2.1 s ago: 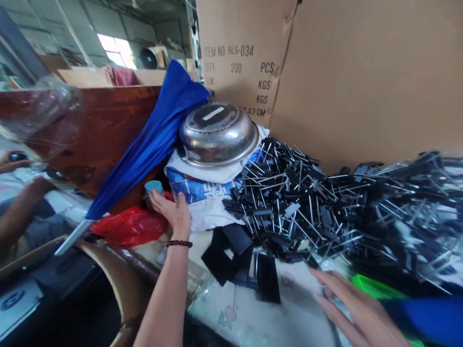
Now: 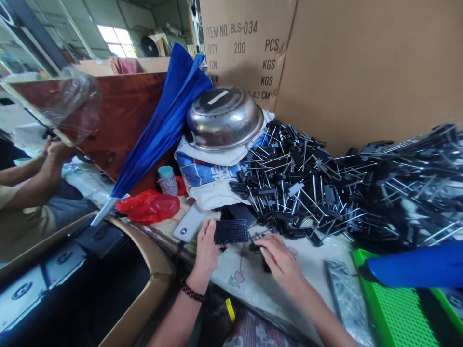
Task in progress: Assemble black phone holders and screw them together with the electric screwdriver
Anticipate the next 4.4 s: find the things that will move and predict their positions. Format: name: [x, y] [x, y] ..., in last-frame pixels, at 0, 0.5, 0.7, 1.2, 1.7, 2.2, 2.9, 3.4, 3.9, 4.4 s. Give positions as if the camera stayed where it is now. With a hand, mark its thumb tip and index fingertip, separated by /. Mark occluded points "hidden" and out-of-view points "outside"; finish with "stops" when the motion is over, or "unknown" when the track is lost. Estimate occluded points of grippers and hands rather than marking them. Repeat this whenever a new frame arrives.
black grooved holder base plate: [231, 231] [243, 238] [249, 242] [260, 250] [290, 288] [300, 289] [295, 292] [291, 290] [288, 291] [289, 294]
black clamp jaw with two metal rods: [257, 243] [301, 255] [306, 259] [312, 259] [300, 262] [315, 262] [304, 267] [303, 269] [303, 273] [303, 274]
left hand: [215, 219]/[219, 221] [237, 228]/[231, 223] [245, 235]/[236, 230] [258, 242]/[252, 237] [288, 270]/[294, 272] [299, 274]/[313, 276] [307, 284]/[313, 283] [306, 286]/[308, 284] [305, 290]/[307, 289] [306, 291]/[307, 303]
right hand: [264, 247]/[254, 246] [310, 248]/[310, 238] [312, 266]/[309, 246] [321, 269]/[313, 253] [307, 255]/[296, 247] [322, 258]/[312, 248] [310, 263]/[299, 252] [311, 269]/[300, 260] [310, 273]/[297, 264] [306, 274]/[301, 278]

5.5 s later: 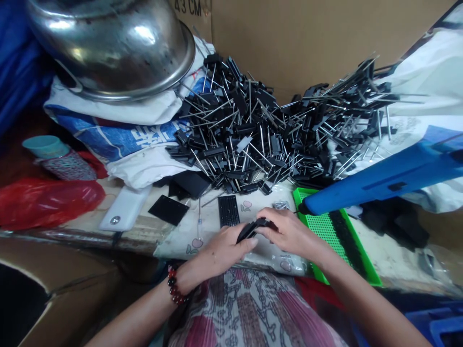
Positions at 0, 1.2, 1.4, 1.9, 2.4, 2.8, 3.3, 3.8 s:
black grooved holder base plate: [247, 233] [236, 239] [236, 238] [236, 238] [230, 225] [232, 256] [211, 239] [211, 237]
black clamp jaw with two metal rods: [260, 225] [250, 222] [251, 221] [243, 212] [218, 207] [223, 278] [208, 265] [210, 262]
left hand: [255, 239]/[255, 242] [248, 231]/[248, 237] [251, 232]/[250, 239] [244, 225]/[249, 227] [227, 214]/[236, 207] [239, 252]/[248, 249] [218, 232]/[224, 232] [219, 232]/[224, 232]
right hand: [255, 226]/[257, 227] [255, 228]/[243, 214] [255, 227]/[245, 216] [253, 218]/[245, 199] [244, 232]/[245, 238] [239, 225]/[245, 235] [235, 211]/[230, 208] [257, 192]/[255, 188]

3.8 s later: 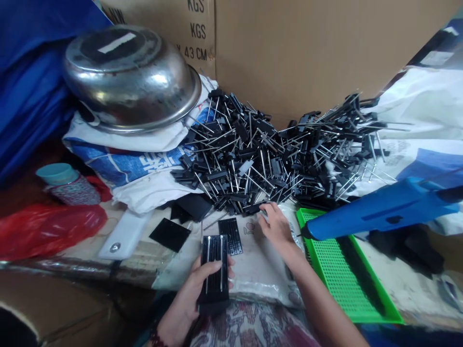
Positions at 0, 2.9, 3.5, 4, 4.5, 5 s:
black grooved holder base plate: [214, 267] hidden hidden hidden [203, 263] [206, 260]
black clamp jaw with two metal rods: [213, 298] hidden hidden hidden [204, 289] [206, 288]

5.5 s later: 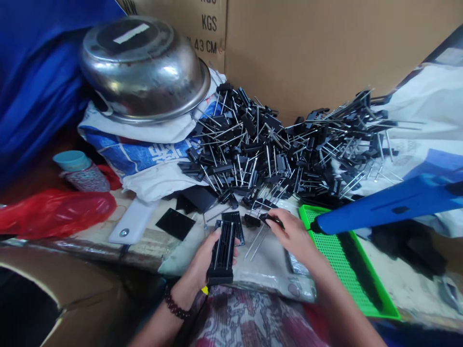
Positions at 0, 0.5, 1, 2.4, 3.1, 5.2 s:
black grooved holder base plate: [224, 249] [228, 255] [234, 263] [237, 277] [234, 272] hidden
black clamp jaw with two metal rods: [220, 274] [223, 281] [226, 290] [224, 304] [220, 299] hidden
black clamp jaw with two metal rods: [268, 225] [247, 228] [247, 229] [255, 248] [249, 244] hidden
right hand: [268, 221]/[265, 218] [250, 224]/[248, 222] [246, 226]/[245, 226] [258, 248]/[257, 247] [255, 249]/[241, 236] [377, 230]/[388, 230]

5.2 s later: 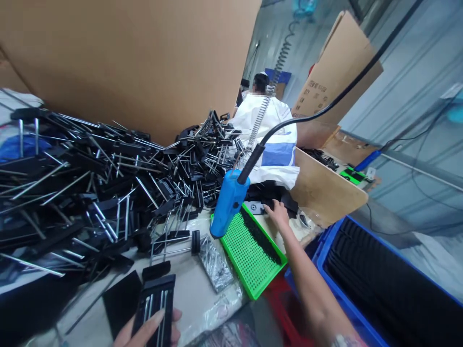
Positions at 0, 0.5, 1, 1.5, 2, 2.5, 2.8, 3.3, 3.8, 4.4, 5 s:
black grooved holder base plate: hidden hidden [148, 322] outside outside outside outside outside outside outside outside
black clamp jaw with two metal rods: hidden hidden [149, 281] [125, 303] [108, 309] [49, 335] outside outside [73, 323] [72, 324] [74, 318]
black holder cover plate: hidden [280, 210] [260, 241] [188, 284] [175, 277] [158, 315] [161, 323] [175, 292] [111, 344] [109, 338] [104, 339]
right hand: [265, 205]/[271, 200] [281, 219]/[282, 207] [264, 259]/[266, 237] [202, 307]/[191, 279] [176, 303]/[175, 264] [178, 310]/[156, 301] [175, 313]/[145, 311] [181, 299]/[170, 280] outside/[110, 315] outside/[116, 310] outside/[111, 310]

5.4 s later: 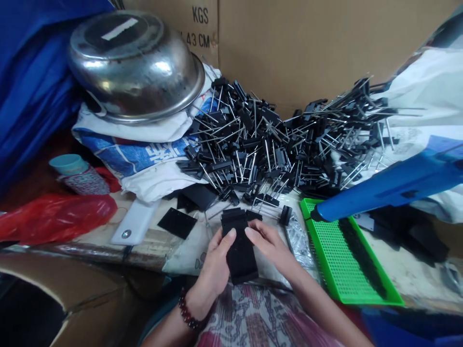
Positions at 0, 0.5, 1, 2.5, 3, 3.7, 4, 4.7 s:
black grooved holder base plate: [240, 249] [243, 257] [246, 247] [239, 251] [244, 263] [244, 249] [242, 268] [274, 267]
black clamp jaw with two metal rods: [245, 276] [246, 285] [270, 252] [259, 251] hidden hidden hidden hidden
black clamp jaw with two metal rods: [233, 215] [239, 225] [224, 236] [217, 251] hidden hidden hidden hidden
black holder cover plate: [240, 247] [243, 256] [246, 244] [239, 247] [243, 260] [244, 247] [242, 268] [274, 267]
left hand: [235, 228]/[237, 222] [239, 232]/[243, 227] [233, 240]/[231, 228] [227, 260]/[229, 251] [238, 266]/[237, 266] [236, 251]/[235, 242] [245, 257]/[243, 261] [280, 253]/[282, 252]
right hand: [246, 228]/[248, 236] [246, 230]/[248, 241] [256, 250]/[260, 256] [256, 248]/[248, 248] [253, 264]/[259, 266] [260, 249]/[257, 256] [251, 254]/[256, 261] [343, 231]/[344, 228]

